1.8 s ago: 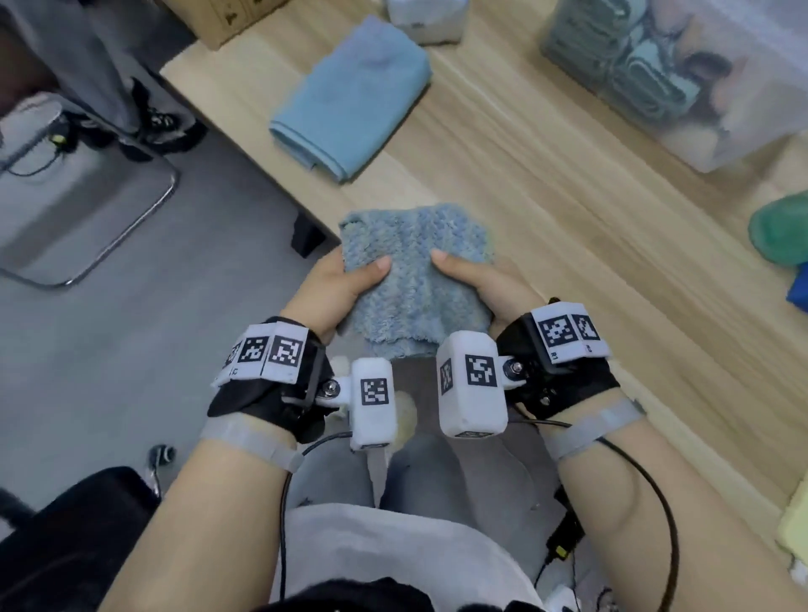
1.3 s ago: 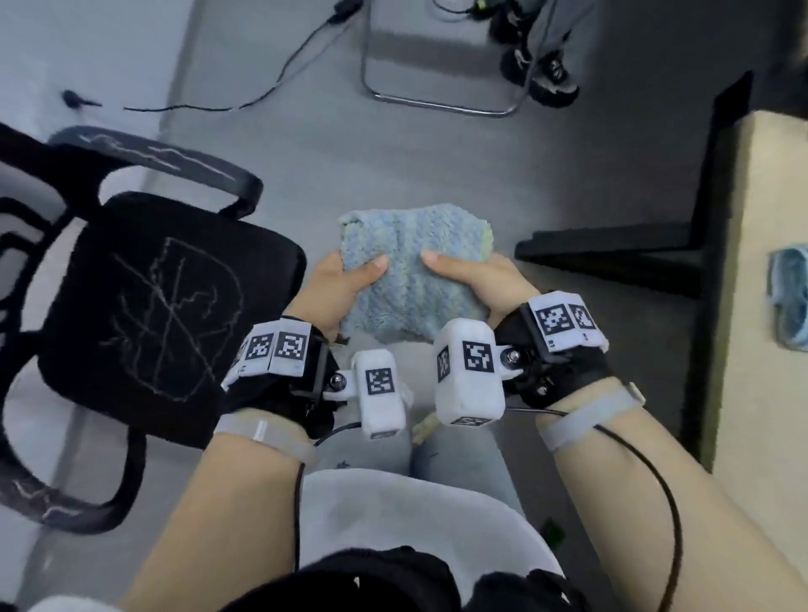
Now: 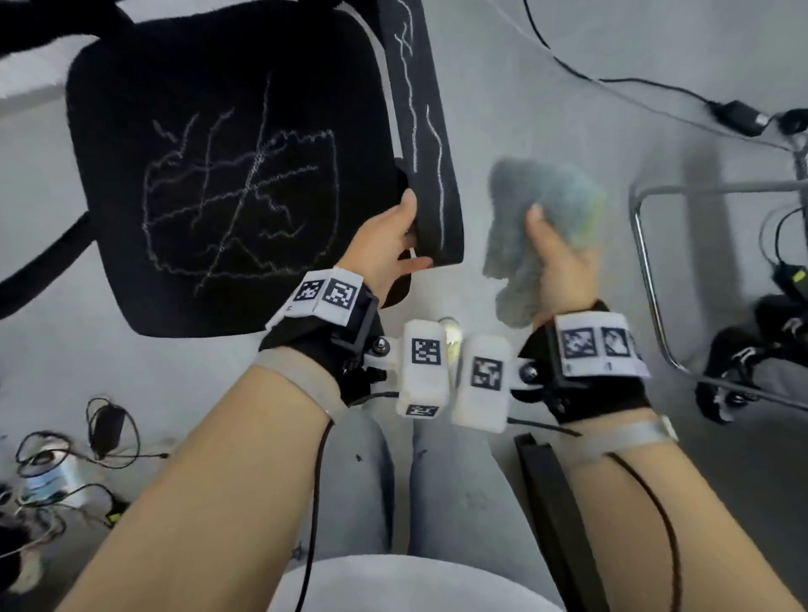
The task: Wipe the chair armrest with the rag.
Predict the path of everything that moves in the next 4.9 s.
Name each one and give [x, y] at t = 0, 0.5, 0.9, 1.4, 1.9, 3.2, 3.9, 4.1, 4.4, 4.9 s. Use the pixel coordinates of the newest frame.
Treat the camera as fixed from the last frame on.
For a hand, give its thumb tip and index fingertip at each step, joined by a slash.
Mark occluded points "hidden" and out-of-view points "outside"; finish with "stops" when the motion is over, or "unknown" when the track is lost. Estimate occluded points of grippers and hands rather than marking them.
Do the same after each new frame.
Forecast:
blue-grey knitted rag: [540, 227] [416, 275] [435, 249] [416, 280] [401, 336] [411, 256] [407, 267] [387, 309] [449, 227] [449, 215]
black office chair with armrests: [240, 177] [223, 194] [206, 225] [205, 226] [219, 233] [233, 223] [236, 210] [234, 206] [236, 205] [243, 203]
left hand: [413, 190]/[437, 201] [339, 241]/[403, 270] [319, 248]/[395, 293] [295, 271]/[381, 309] [292, 290]/[380, 311] [341, 341]/[354, 340] [339, 343]/[347, 325] [342, 344]/[348, 329] [339, 346]/[347, 330] [316, 367]/[322, 358]
right hand: [524, 203]/[523, 201] [389, 310]/[385, 294] [412, 263]/[414, 253] [404, 305]/[401, 312] [398, 374]/[387, 366] [379, 262]/[388, 257] [381, 279]/[378, 287] [368, 326]/[371, 322] [417, 240]/[417, 242] [421, 227]/[423, 232]

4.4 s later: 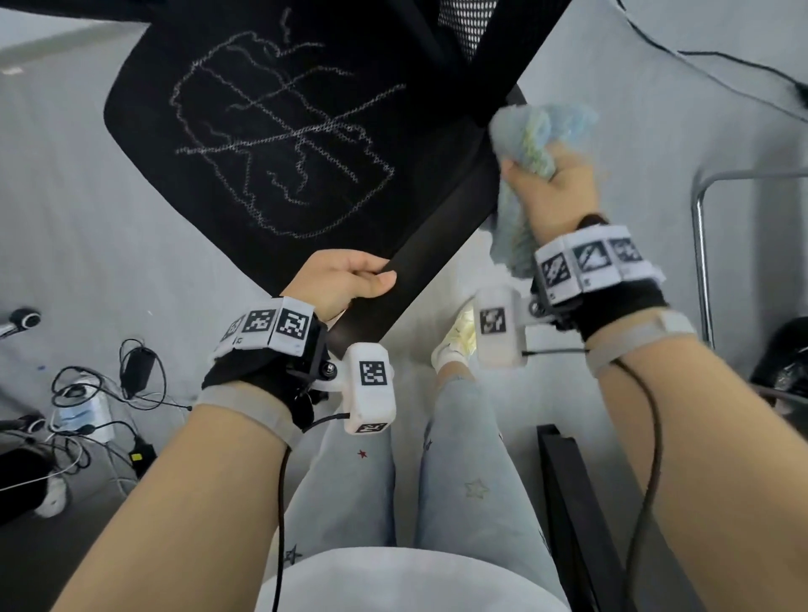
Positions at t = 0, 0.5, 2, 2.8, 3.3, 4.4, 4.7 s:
blue-grey knitted rag: [530, 151] [531, 139] [585, 101] [29, 139] [5, 113] [13, 110] outside
black office chair with armrests: [297, 126] [301, 127] [339, 155] [339, 155] [333, 136] [325, 137] [332, 146]
left hand: [394, 276]/[402, 263] [366, 298]/[373, 289] [406, 245]/[421, 218] outside [35, 226]/[45, 213] [35, 246]/[48, 227] [48, 256]/[85, 249]
right hand: [491, 165]/[490, 169] [498, 151]/[496, 160] [545, 156]/[545, 139] [7, 119]/[33, 113] outside/[27, 127] [8, 152]/[39, 145] [18, 225]/outside

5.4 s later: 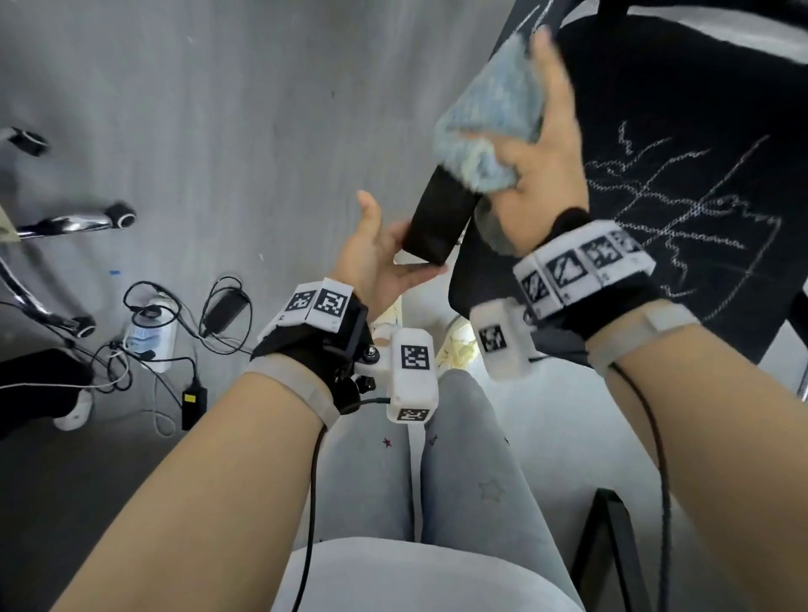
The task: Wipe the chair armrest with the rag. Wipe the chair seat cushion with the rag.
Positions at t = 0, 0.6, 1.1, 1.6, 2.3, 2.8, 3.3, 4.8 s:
blue-grey knitted rag: [490, 120] [495, 146] [457, 220] [487, 123] [512, 34] [516, 19] [535, 14] [585, 224]
black office chair with armrests: [663, 196] [662, 193] [666, 203] [670, 197] [669, 194] [668, 194] [674, 195] [635, 204]
left hand: [365, 190]/[440, 219] [359, 187]/[439, 213] [381, 203]/[443, 240] [481, 189]/[483, 175] [472, 210]/[477, 180] [472, 183]/[481, 161] [461, 199]/[473, 178] [500, 277]/[470, 227]
right hand: [470, 150]/[504, 35] [502, 180]/[470, 142] [460, 251]/[425, 232] [463, 161]/[461, 152] [503, 47]/[505, 31] [510, 32]/[512, 10] [523, 17]/[519, 6] [572, 243]/[568, 212]

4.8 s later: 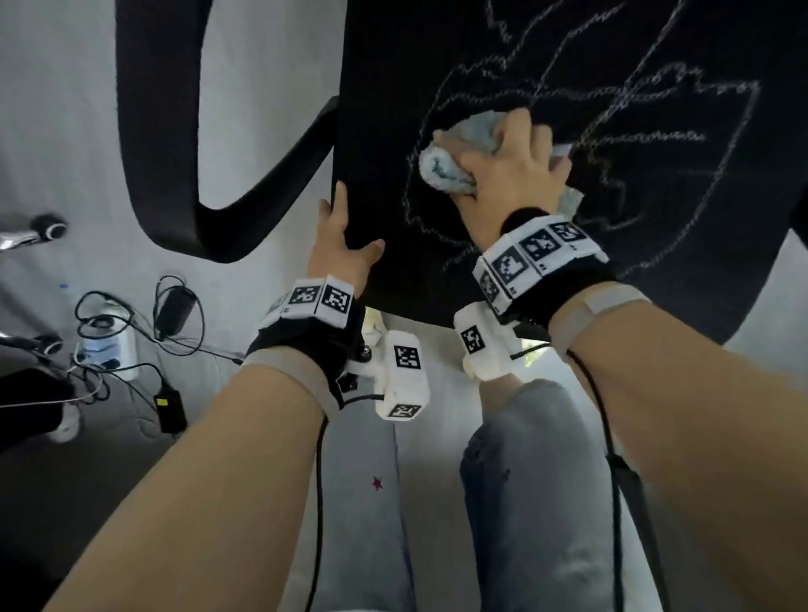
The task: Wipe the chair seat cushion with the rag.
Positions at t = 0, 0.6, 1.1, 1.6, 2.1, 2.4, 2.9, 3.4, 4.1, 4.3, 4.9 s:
blue-grey knitted rag: [470, 151] [445, 169] [452, 151] [440, 150] [448, 138] [537, 15] [501, 77] [507, 147] [561, 70] [514, 170] [494, 252]
black office chair with armrests: [581, 114] [572, 110] [575, 110] [590, 100] [592, 90] [597, 87] [601, 83] [596, 86] [585, 100] [589, 89] [596, 102]
left hand: [381, 240]/[335, 181] [408, 267]/[339, 166] [399, 269]/[383, 190] [409, 272]/[385, 201] [415, 265]/[382, 201] [412, 247]/[397, 195] [427, 252]/[399, 198] [430, 247]/[399, 197] [403, 261]/[391, 202] [402, 262]/[393, 201] [424, 296]/[413, 222]
right hand: [456, 180]/[446, 138] [432, 196]/[409, 173] [427, 205]/[405, 151] [430, 197]/[387, 154] [448, 189]/[402, 150] [501, 95]/[476, 35] [470, 146]/[435, 80] [477, 206]/[440, 147] [549, 158]/[511, 75] [486, 230]/[447, 172] [488, 317]/[443, 300]

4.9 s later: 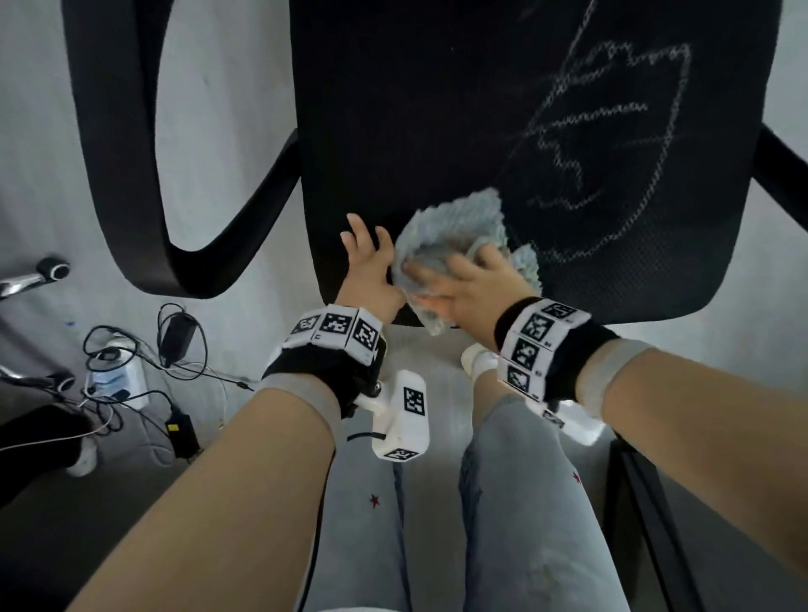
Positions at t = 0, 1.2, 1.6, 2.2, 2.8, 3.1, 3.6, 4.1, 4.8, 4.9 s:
blue-grey knitted rag: [457, 246] [575, 153] [584, 152] [597, 149] [537, 193] [704, 130] [641, 178] [577, 226] [574, 233] [657, 190]
black office chair with armrests: [530, 95] [520, 108] [526, 113] [521, 115] [535, 110] [533, 104] [529, 107] [538, 100] stops
left hand: [394, 295]/[378, 226] [409, 277]/[376, 220] [409, 289]/[384, 217] [412, 290]/[389, 216] [484, 284]/[467, 208] [485, 279]/[465, 214] [478, 281]/[461, 222] [489, 283]/[467, 217] [492, 271]/[462, 222] [492, 269]/[461, 222]
right hand: [457, 309]/[415, 297] [567, 221]/[533, 155] unknown

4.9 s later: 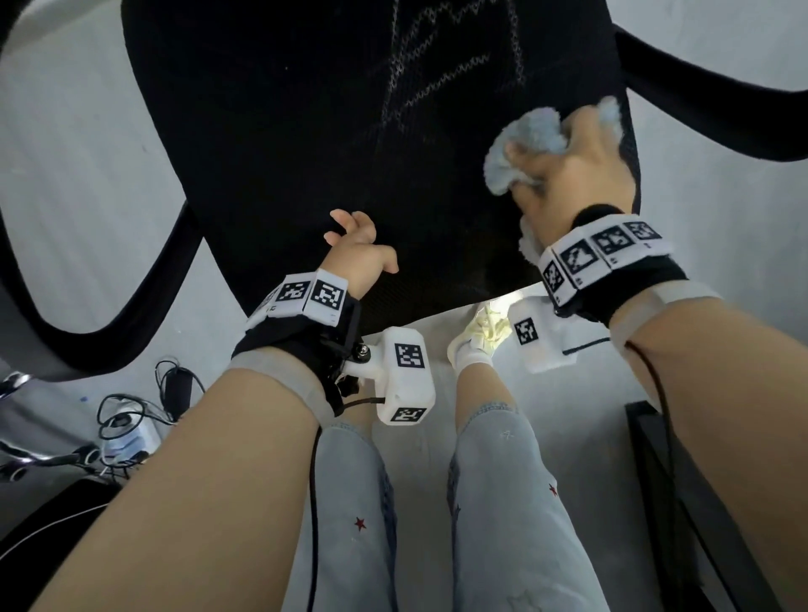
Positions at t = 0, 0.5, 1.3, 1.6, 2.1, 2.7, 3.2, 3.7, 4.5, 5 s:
blue-grey knitted rag: [537, 145] [534, 162] [482, 68] [394, 126] [463, 7] [387, 127] [427, 136] [423, 136] [383, 127] [382, 109]
black office chair with armrests: [385, 88] [383, 87] [378, 104] [375, 102] [376, 91] [376, 98] [378, 101] [378, 98] [382, 90] [379, 82]
left hand: [392, 264]/[362, 224] [401, 262]/[368, 223] [417, 234]/[314, 151] [420, 231]/[316, 152] [423, 228]/[315, 152] [426, 222]/[309, 150] [422, 225]/[314, 153] [420, 226]/[311, 155] [421, 208]/[318, 156] [412, 207]/[317, 156]
right hand: [529, 178]/[541, 154] [522, 197]/[535, 164] [467, 106]/[462, 67] [399, 167]/[374, 136] [448, 55]/[443, 18] [388, 172]/[363, 136] [424, 184]/[405, 151] [416, 183]/[402, 152] [378, 168]/[362, 150] [377, 143]/[356, 116]

